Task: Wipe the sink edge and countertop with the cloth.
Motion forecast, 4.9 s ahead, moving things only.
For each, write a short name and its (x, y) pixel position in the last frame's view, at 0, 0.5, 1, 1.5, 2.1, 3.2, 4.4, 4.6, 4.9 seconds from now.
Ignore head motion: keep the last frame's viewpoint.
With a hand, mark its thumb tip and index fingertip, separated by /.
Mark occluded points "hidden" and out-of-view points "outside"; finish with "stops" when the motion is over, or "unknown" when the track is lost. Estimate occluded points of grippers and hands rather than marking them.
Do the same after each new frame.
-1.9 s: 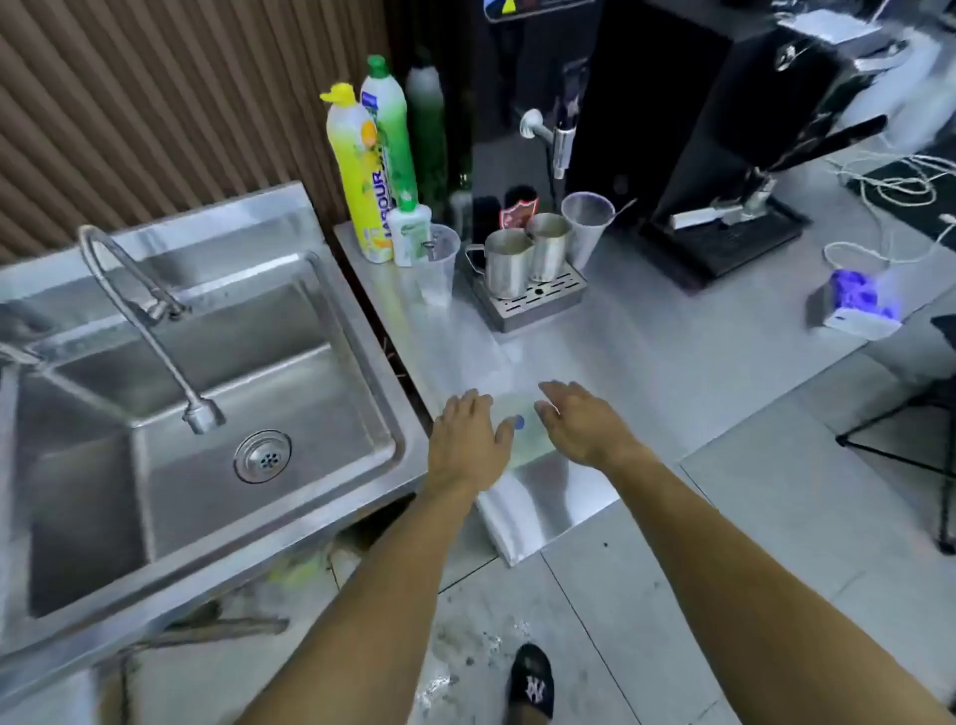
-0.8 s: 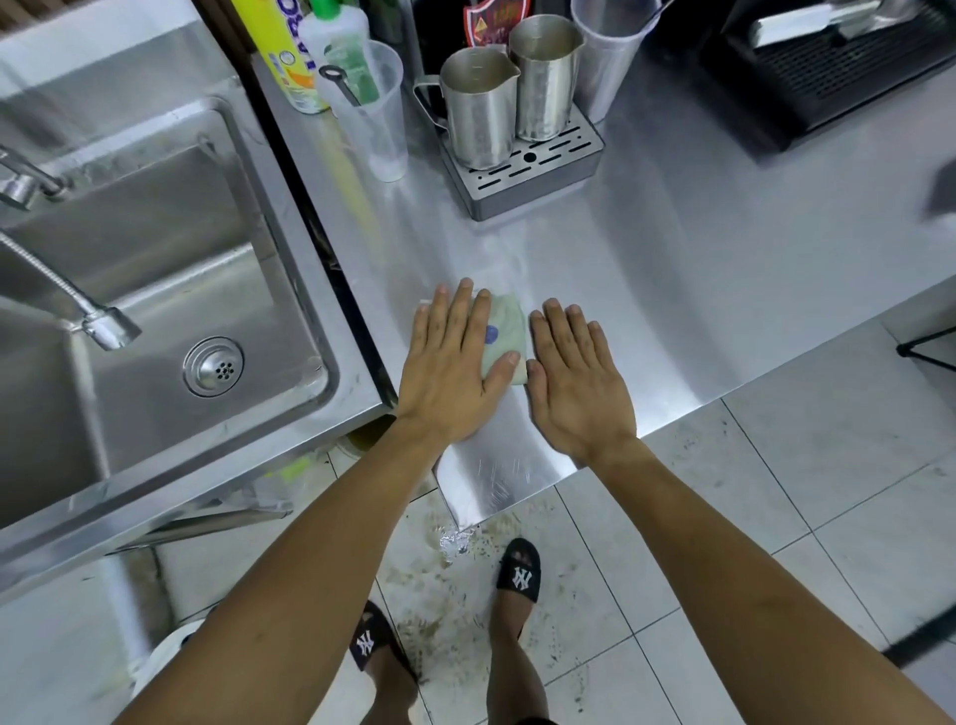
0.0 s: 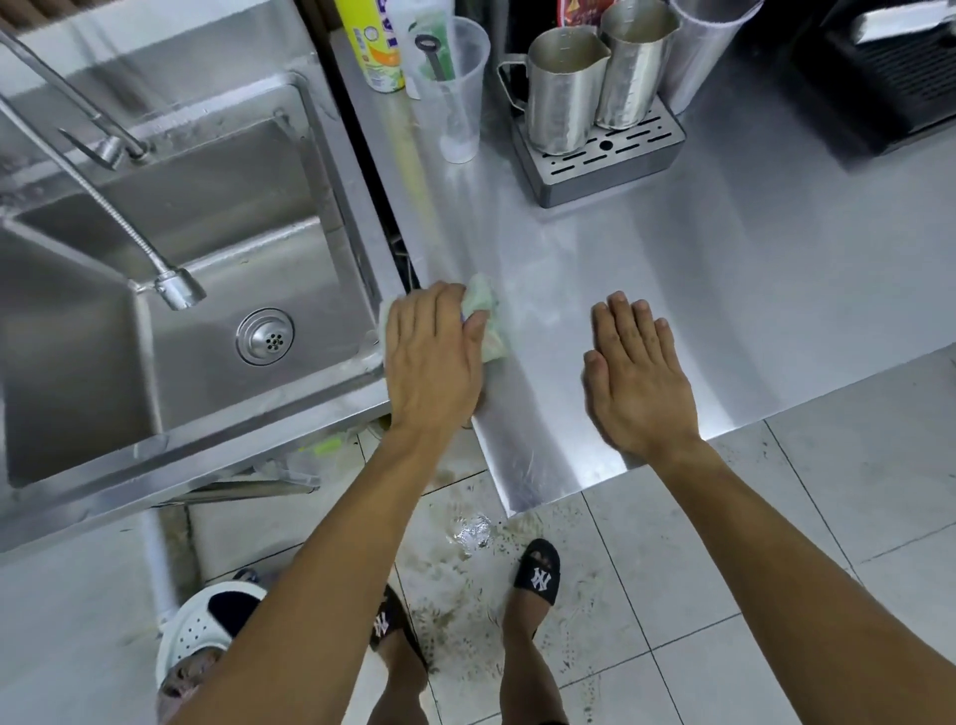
light green cloth: (448, 320) (333, 390) (329, 388) (323, 393) (280, 405) (220, 442) (212, 434) stops
left hand: (467, 309)/(453, 298) (369, 392)/(352, 348) (359, 389)/(343, 347) (352, 393)/(339, 350) (320, 390)/(299, 359) (284, 454)/(252, 399) (253, 456)/(233, 407) (263, 453)/(231, 409) (274, 445)/(235, 407)
right hand: (601, 353)/(612, 306) (442, 373)/(447, 328) (461, 369)/(467, 322) (462, 369)/(468, 322) (456, 368)/(465, 320) (337, 410)/(338, 369) (298, 412)/(289, 378) (284, 403)/(275, 372) (289, 404)/(282, 373)

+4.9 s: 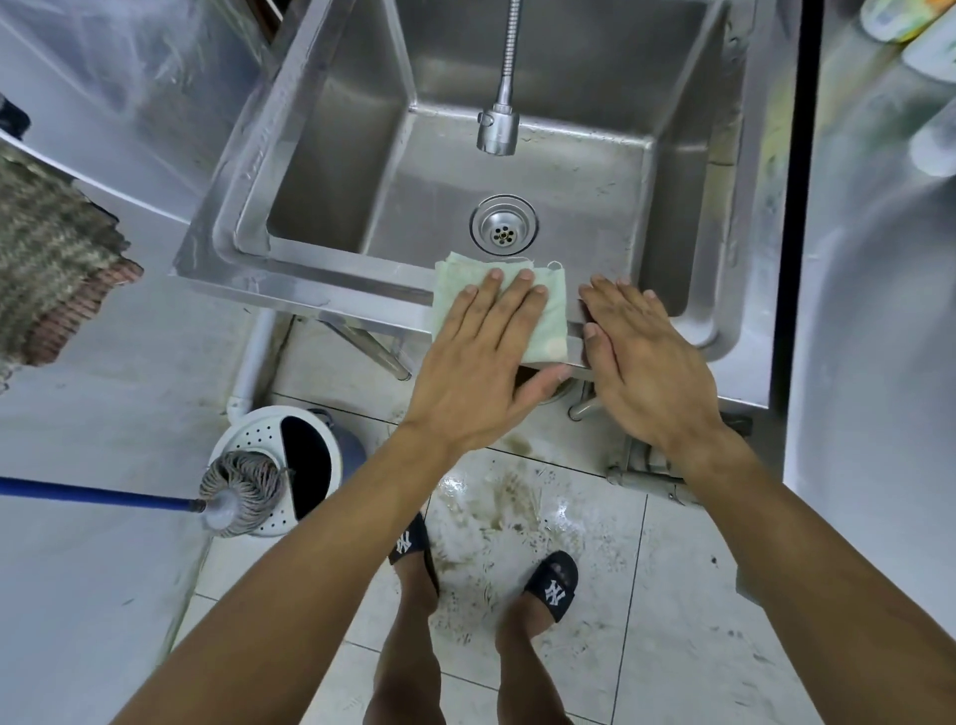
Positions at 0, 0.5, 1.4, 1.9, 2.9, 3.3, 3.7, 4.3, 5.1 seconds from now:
light green cloth: (500, 308) (490, 307) (466, 293) (451, 300) (272, 268) (249, 258) (229, 252) (190, 221) (187, 191)
left hand: (559, 360)/(530, 292) (392, 323)/(377, 270) (539, 316)/(522, 262) (503, 360)/(484, 274) (324, 286)/(313, 243) (296, 284)/(302, 238) (280, 276)/(290, 238) (230, 246)/(252, 205) (240, 220)/(255, 176)
right hand: (595, 327)/(590, 287) (472, 339)/(453, 284) (562, 328)/(571, 284) (560, 345)/(557, 296) (470, 321)/(476, 277) (436, 309)/(453, 269) (395, 300)/(410, 256) (369, 292)/(383, 252) (359, 291)/(380, 251)

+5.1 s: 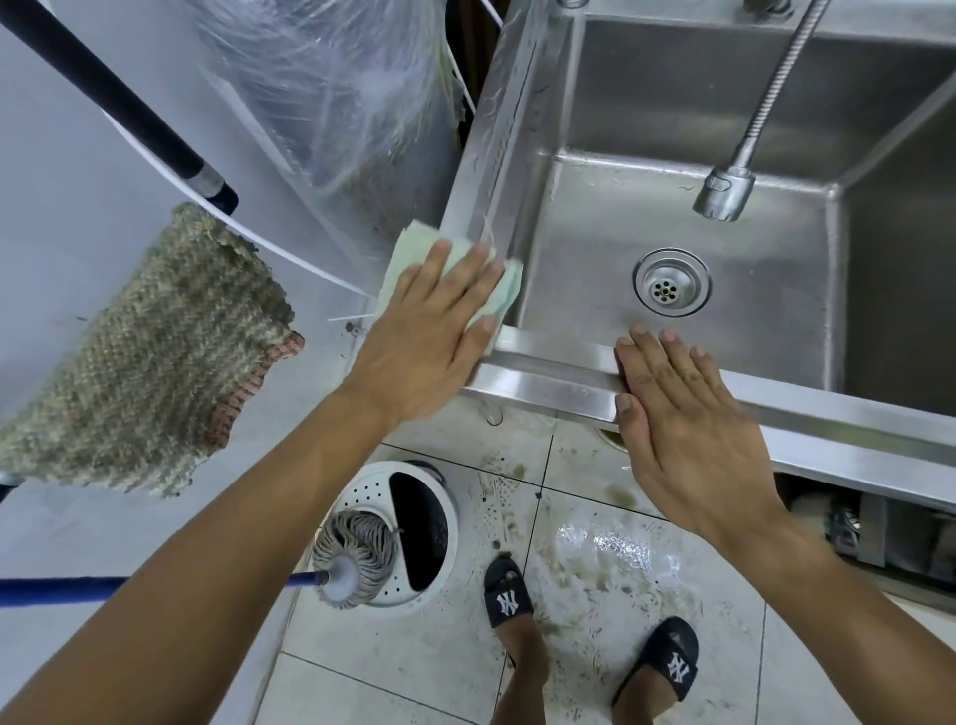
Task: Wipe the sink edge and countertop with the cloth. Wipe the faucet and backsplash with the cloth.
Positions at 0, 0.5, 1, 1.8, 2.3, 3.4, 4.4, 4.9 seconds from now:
light green cloth: (448, 284) (449, 299) (473, 207) (481, 169) (492, 133) (500, 100) (512, 82) (525, 53)
left hand: (488, 311)/(495, 258) (488, 325)/(493, 270) (502, 237)/(512, 192) (512, 184)/(527, 147) (519, 156)/(539, 120) (500, 234)/(487, 182) (507, 212)/(494, 166) (524, 165)/(504, 122)
right hand: (635, 395)/(638, 341) (630, 396)/(633, 342) (533, 385)/(516, 333) (469, 361)/(447, 316) (454, 346)/(446, 283) (579, 112)/(549, 103) (503, 117)/(485, 73) (511, 85)/(498, 42)

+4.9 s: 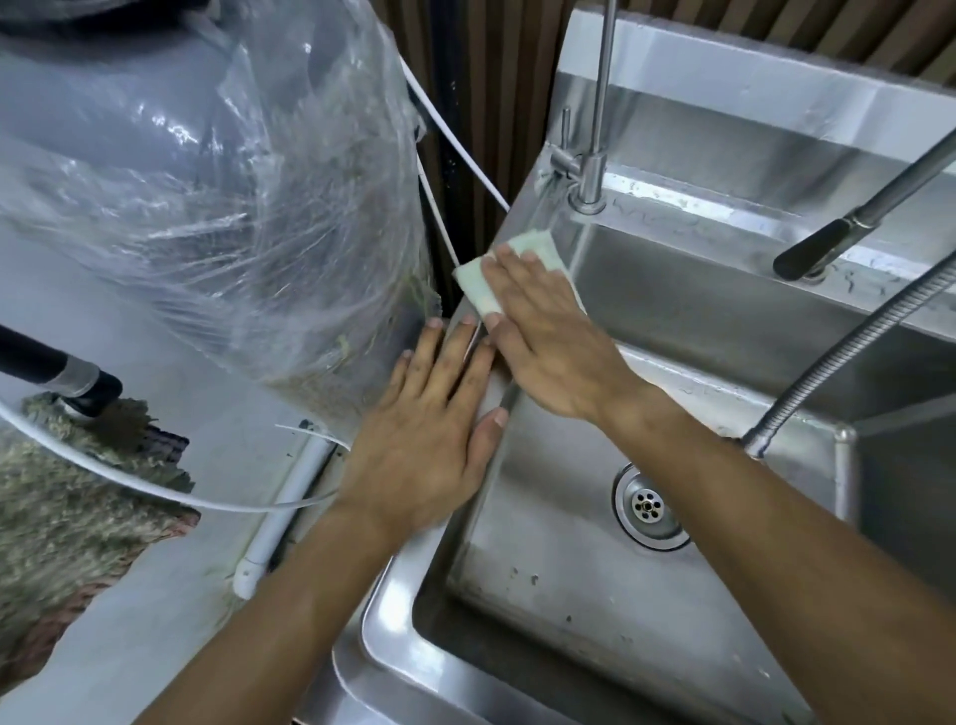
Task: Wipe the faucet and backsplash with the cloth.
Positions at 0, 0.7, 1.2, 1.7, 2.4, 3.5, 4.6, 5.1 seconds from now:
light green cloth: (517, 280) (542, 199) (548, 189) (542, 152) (546, 188) (721, 26) (620, 37) (652, 46)
left hand: (492, 407)/(482, 341) (503, 372)/(499, 316) (500, 375)/(500, 315) (499, 377)/(500, 316) (499, 379)/(497, 316) (528, 330)/(522, 304) (565, 277)/(563, 220) (571, 278)/(562, 231)
right hand: (494, 309)/(491, 253) (508, 216)/(518, 174) (508, 222)/(518, 174) (494, 177)/(510, 133) (516, 218)/(515, 177) (675, 75)/outside (606, 100)/(604, 9) (633, 88)/(623, 14)

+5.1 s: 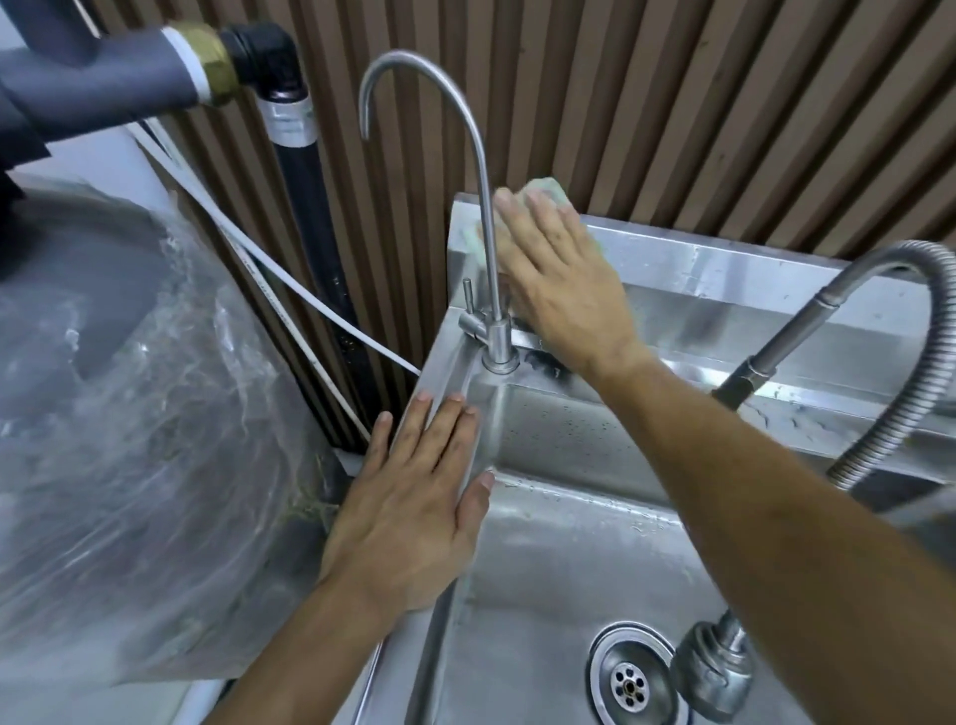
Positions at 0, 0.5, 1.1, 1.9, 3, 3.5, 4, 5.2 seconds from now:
light green cloth: (530, 232) (493, 230) (519, 240) (548, 265) (656, 279) (646, 270) (598, 259) (551, 348)
right hand: (521, 263)/(499, 207) (491, 273)/(447, 223) (534, 293)/(488, 251) (572, 316)/(502, 313) (615, 307)/(657, 239) (596, 255)/(639, 211) (552, 282)/(574, 225) (602, 311)/(583, 323)

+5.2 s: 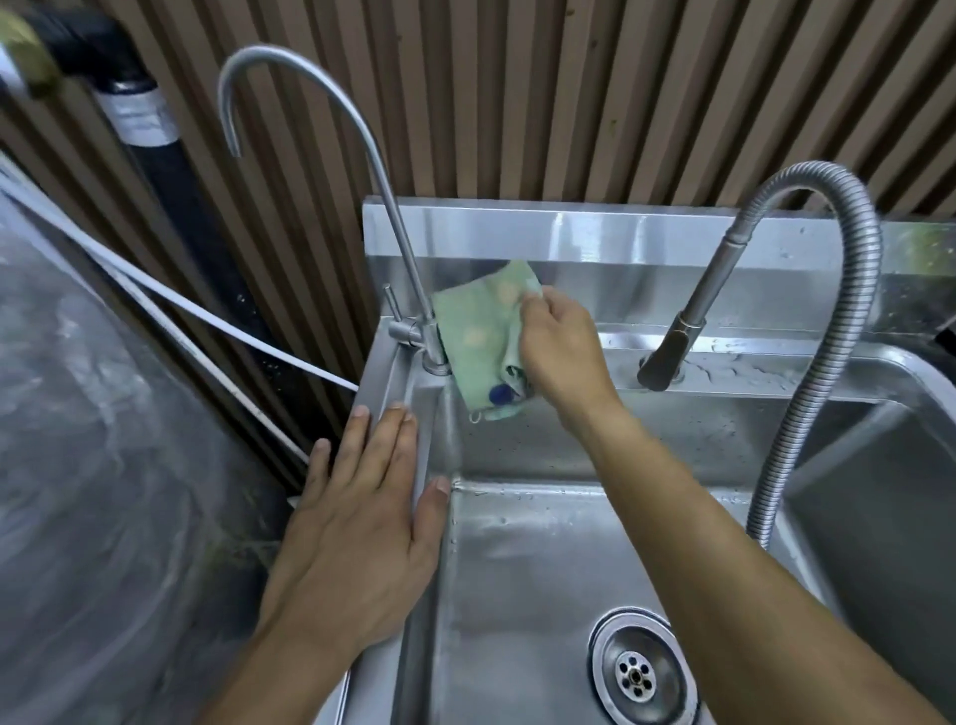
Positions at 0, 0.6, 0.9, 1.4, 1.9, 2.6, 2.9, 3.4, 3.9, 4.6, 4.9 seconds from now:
light green cloth: (487, 338) (544, 348) (534, 344) (526, 350) (505, 285) (446, 279) (466, 282) (508, 338) (441, 365) (379, 375) (541, 323)
left hand: (438, 479)/(411, 409) (437, 477)/(407, 402) (435, 477)/(409, 403) (433, 479)/(407, 404) (430, 482)/(405, 407) (431, 479)/(403, 404) (432, 478)/(406, 403) (431, 482)/(405, 405) (418, 545)/(391, 447) (403, 634)/(373, 538) (446, 517)/(414, 443)
right hand: (530, 291)/(515, 308) (488, 368)/(536, 332) (516, 392)/(528, 339) (519, 391)/(515, 346) (513, 337)/(473, 294) (470, 329)/(423, 295) (472, 335)/(439, 292) (490, 369)/(493, 356) (451, 404)/(419, 348) (372, 412)/(361, 370) (543, 355)/(543, 309)

